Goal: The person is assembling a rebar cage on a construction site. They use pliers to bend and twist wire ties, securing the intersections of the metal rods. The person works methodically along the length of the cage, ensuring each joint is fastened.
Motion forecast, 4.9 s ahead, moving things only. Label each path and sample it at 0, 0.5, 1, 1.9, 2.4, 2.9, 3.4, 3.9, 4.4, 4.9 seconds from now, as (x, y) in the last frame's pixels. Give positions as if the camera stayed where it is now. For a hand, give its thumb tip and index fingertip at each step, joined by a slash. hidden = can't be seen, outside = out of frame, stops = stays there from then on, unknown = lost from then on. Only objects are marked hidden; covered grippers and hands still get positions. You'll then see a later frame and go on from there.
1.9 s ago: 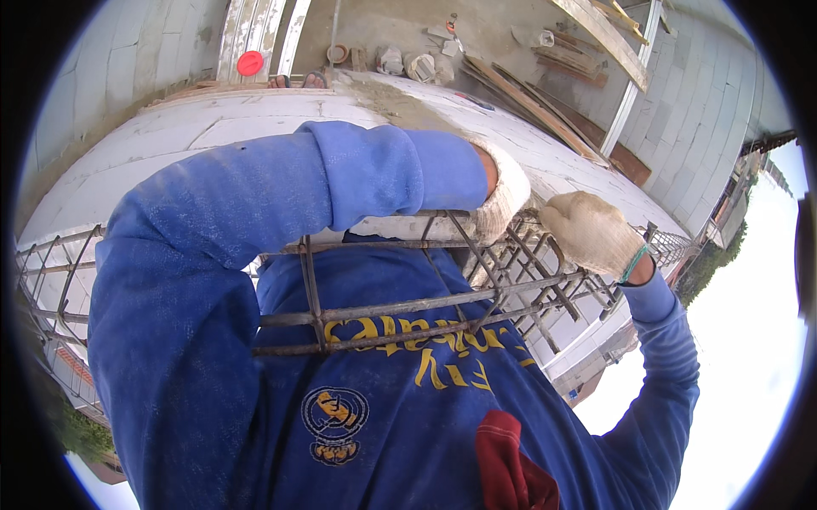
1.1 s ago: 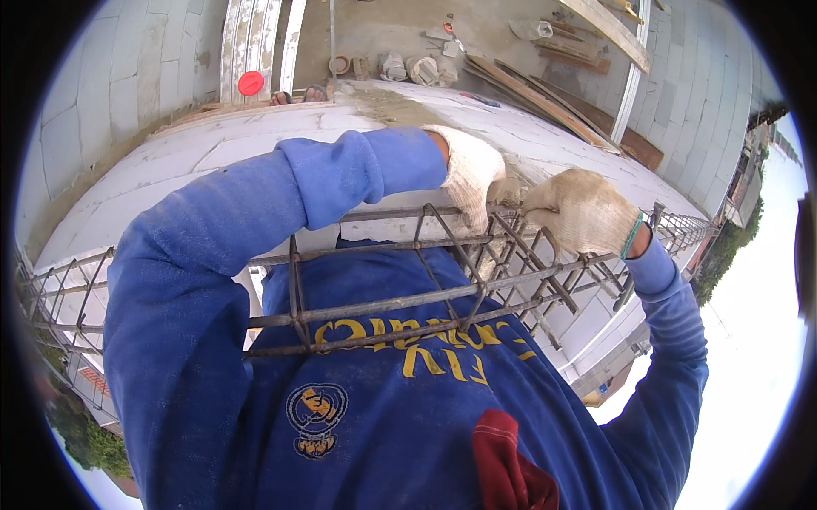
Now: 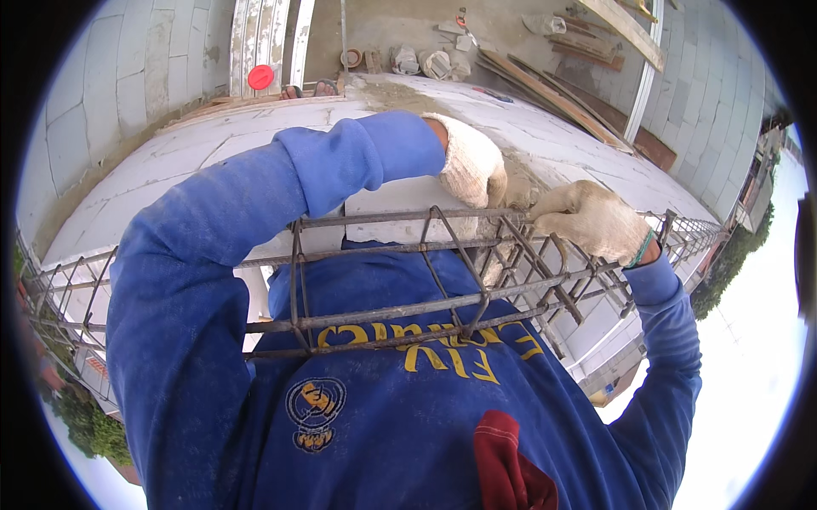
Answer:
thin tie wire: (517, 212) (517, 212) (514, 211) (511, 208) (519, 204) (526, 201) (520, 192) (523, 142) (519, 128) (532, 136)
left hand: (474, 201)/(487, 204) (473, 209)/(486, 210) (471, 207)/(486, 207) (477, 207)/(485, 210) (486, 195)/(496, 198) (505, 190)/(513, 187) (513, 199)/(512, 178) (527, 185)/(520, 182) (516, 159)/(516, 155) (521, 164)/(518, 154)
right hand: (547, 227)/(539, 225) (546, 225)/(538, 221) (541, 225)/(532, 214) (531, 219)/(530, 209) (533, 201)/(529, 187) (540, 197)/(533, 185) (538, 187)/(524, 168) (569, 177)/(553, 156) (543, 183)/(534, 165) (521, 193)/(517, 177)

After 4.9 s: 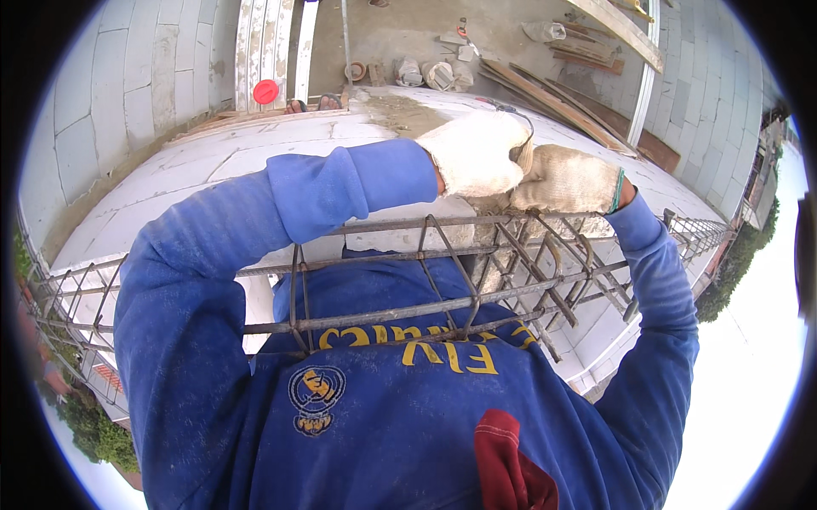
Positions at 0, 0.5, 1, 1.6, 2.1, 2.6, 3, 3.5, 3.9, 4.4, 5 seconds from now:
black and orange pliers: (668, 221) (668, 221) (668, 221) (668, 221) (668, 221) (668, 221) (668, 221) (668, 221) (668, 271) (691, 255) (583, 152)
thin tie wire: (526, 143) (488, 175) (496, 187) (498, 164) (495, 158) (499, 187) (505, 191) (549, 183) (553, 176) (552, 175) (532, 192)
left hand: (516, 171)/(512, 161) (490, 180)/(493, 177) (496, 180)/(500, 178) (493, 180)/(503, 177) (503, 180)/(513, 177) (497, 190)/(505, 184) (506, 194)/(515, 189) (510, 184)/(510, 191) (526, 194)/(517, 195) (525, 204)/(527, 202) (541, 130)/(543, 185)
right hand: (518, 200)/(515, 184) (523, 203)/(510, 192) (534, 207)/(517, 198) (527, 211)/(517, 198) (530, 205)/(510, 199) (519, 194)/(520, 187) (517, 212)/(518, 219) (683, 213)/(694, 202) (632, 291)/(659, 252) (661, 258)/(666, 239) (616, 147)/(585, 138)

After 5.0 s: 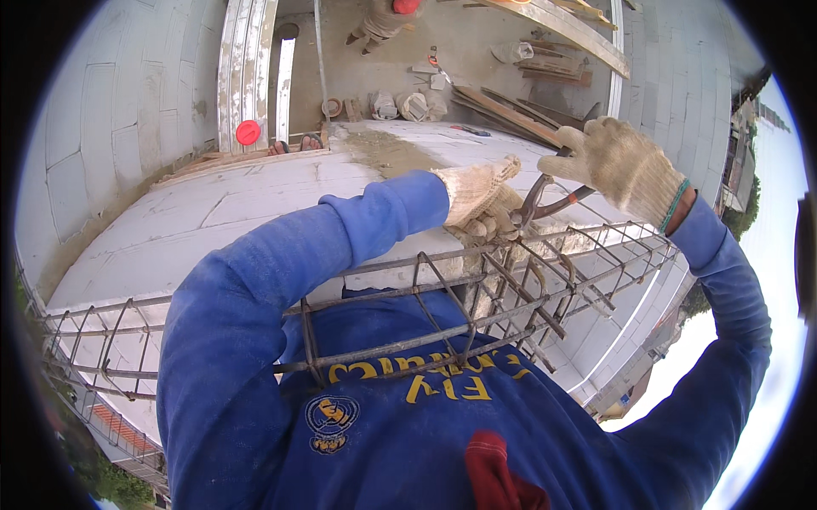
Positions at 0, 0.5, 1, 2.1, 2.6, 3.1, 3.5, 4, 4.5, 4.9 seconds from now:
black and orange pliers: (557, 185) (524, 175) (520, 184) (527, 192) (551, 223) (553, 207) (549, 191) (536, 176) (557, 182) (540, 180)
thin tie wire: (513, 219) (497, 234) (504, 239) hidden hidden (568, 181) (559, 164) (584, 217) (592, 206) (591, 208)
left hand: (517, 160)/(523, 211) (500, 140)/(519, 212) (508, 142)/(526, 193) (515, 156)/(530, 213) (536, 158)/(538, 215) (564, 262)/(548, 224) (571, 222)/(559, 221) (583, 209)/(566, 219) (586, 227)/(562, 203) (585, 212)/(578, 220)
right hand: (588, 169)/(558, 164) (560, 154)/(511, 156) (542, 158)/(511, 165) (554, 176)/(542, 166) (572, 222)/(579, 212) (581, 240)/(587, 218) (597, 173)/(591, 158) (568, 155)/(550, 135) (592, 183)/(590, 160) (573, 147)/(557, 133)

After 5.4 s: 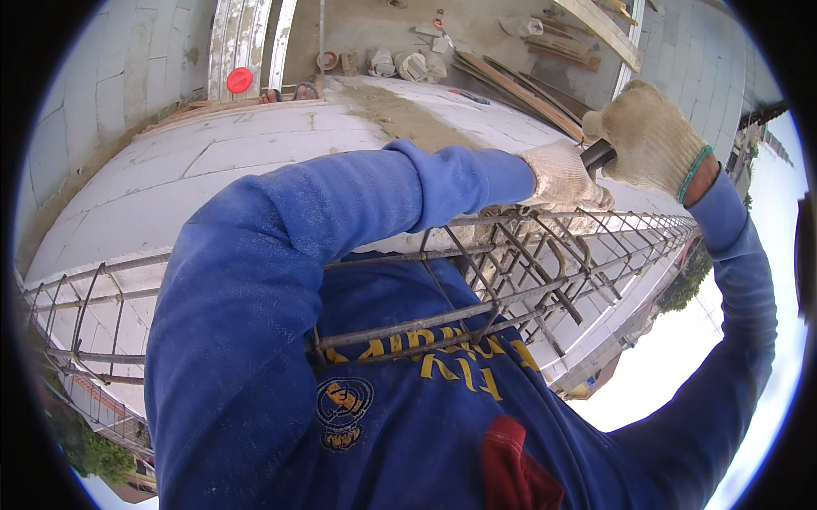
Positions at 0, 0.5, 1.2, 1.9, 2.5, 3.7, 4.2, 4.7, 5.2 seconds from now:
black and orange pliers: (590, 158) (570, 151) (572, 170) (567, 160) (614, 154) (615, 149) (629, 159) (621, 157) (614, 151)
thin tie wire: (606, 197) (605, 201) (587, 195) (583, 191) (578, 181) (529, 175) (495, 148) (496, 154) (446, 118)
left hand: (604, 208)/(578, 195) (607, 185)/(592, 197) (579, 200)/(570, 192) (552, 178)/(542, 167) (556, 153)/(558, 161) (517, 182)/(511, 179) (505, 162)/(498, 156) (513, 164)/(496, 173) (457, 123)/(452, 132)
right hand: (616, 165)/(608, 139) (575, 125)/(573, 114) (608, 149)/(589, 137) (603, 137)/(580, 120) (632, 164)/(621, 138) (615, 173)/(614, 166) (621, 193)/(626, 168) (624, 199)/(627, 169) (616, 174)/(615, 163)

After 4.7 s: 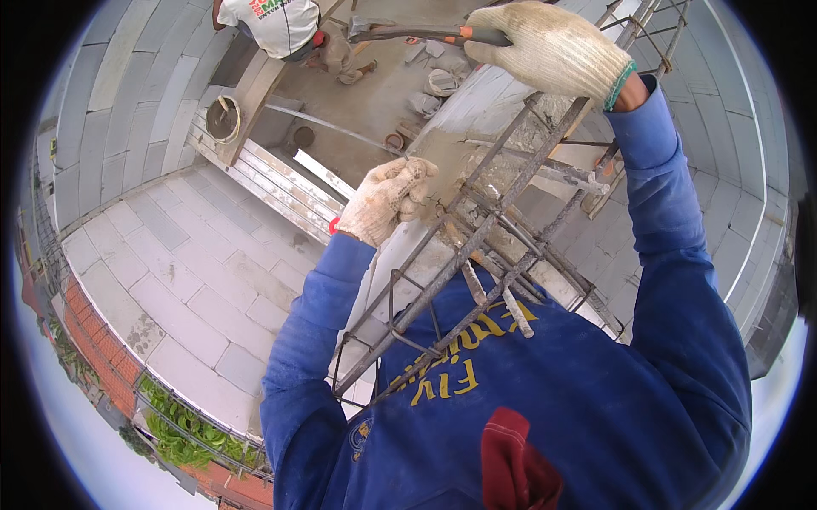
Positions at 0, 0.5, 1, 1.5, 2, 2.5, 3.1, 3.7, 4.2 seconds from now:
black and orange pliers: (449, 36) (460, 29) hidden (660, 80) hidden hidden hidden hidden hidden
thin tie wire: (408, 172) (386, 175) (375, 108) (355, 93) (448, 105) (416, 108) (414, 92) (420, 125) hidden
left hand: (423, 163)/(436, 173) (391, 170)/(404, 172) (382, 126)/(406, 127) (364, 112)/(389, 107) (425, 139)/(423, 130) (399, 130)/(426, 128) (383, 107)/(390, 88) (438, 147)/(432, 132) (440, 158)/(434, 139)
right hand: (513, 49)/(480, 23) (482, 43)/(490, 25) outside (638, 65)/(640, 58) (543, 77)/(537, 4) (443, 88)/(414, 65) (431, 81)/(433, 64) (431, 112)/(396, 101) (386, 153)/(368, 134)

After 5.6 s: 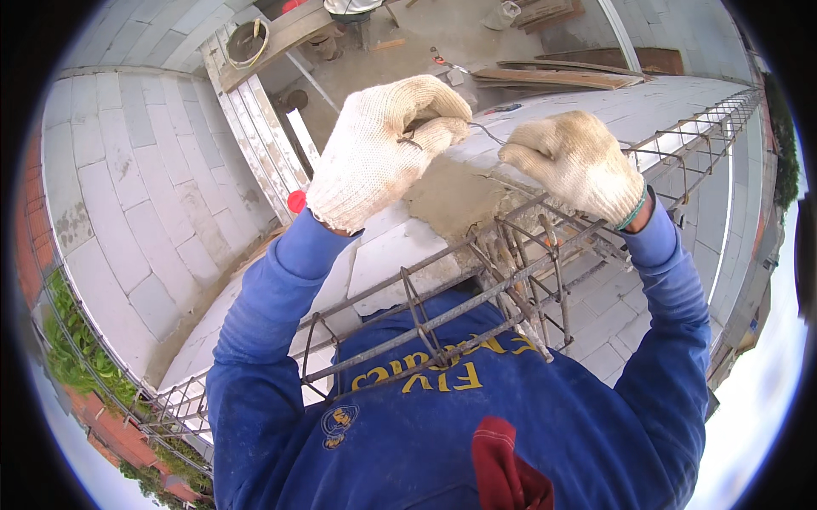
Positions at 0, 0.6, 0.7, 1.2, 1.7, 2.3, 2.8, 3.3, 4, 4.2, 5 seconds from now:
thin tie wire: (480, 126) (468, 222) (480, 231) (503, 218) (504, 216) (501, 216) (451, 145) (450, 151) (485, 227) (474, 217) (494, 242)
left hand: (454, 128)/(467, 109) (444, 231)/(462, 211) (450, 240)/(471, 215) (466, 246)/(474, 229) (475, 248)/(499, 224) (473, 224)/(479, 216) (426, 146)/(443, 135) (428, 140)/(441, 135) (474, 216)/(480, 204) (462, 195)/(467, 191) (482, 235)/(488, 230)
right hand: (513, 157)/(519, 150) (523, 119)/(521, 104) (515, 125)/(515, 111) (525, 193)/(521, 185) (519, 206)/(509, 201) (544, 215)/(534, 201) (477, 161)/(472, 146) (467, 169)/(464, 140) (520, 128)/(521, 95) (519, 125)/(519, 95) (511, 124)/(513, 106)

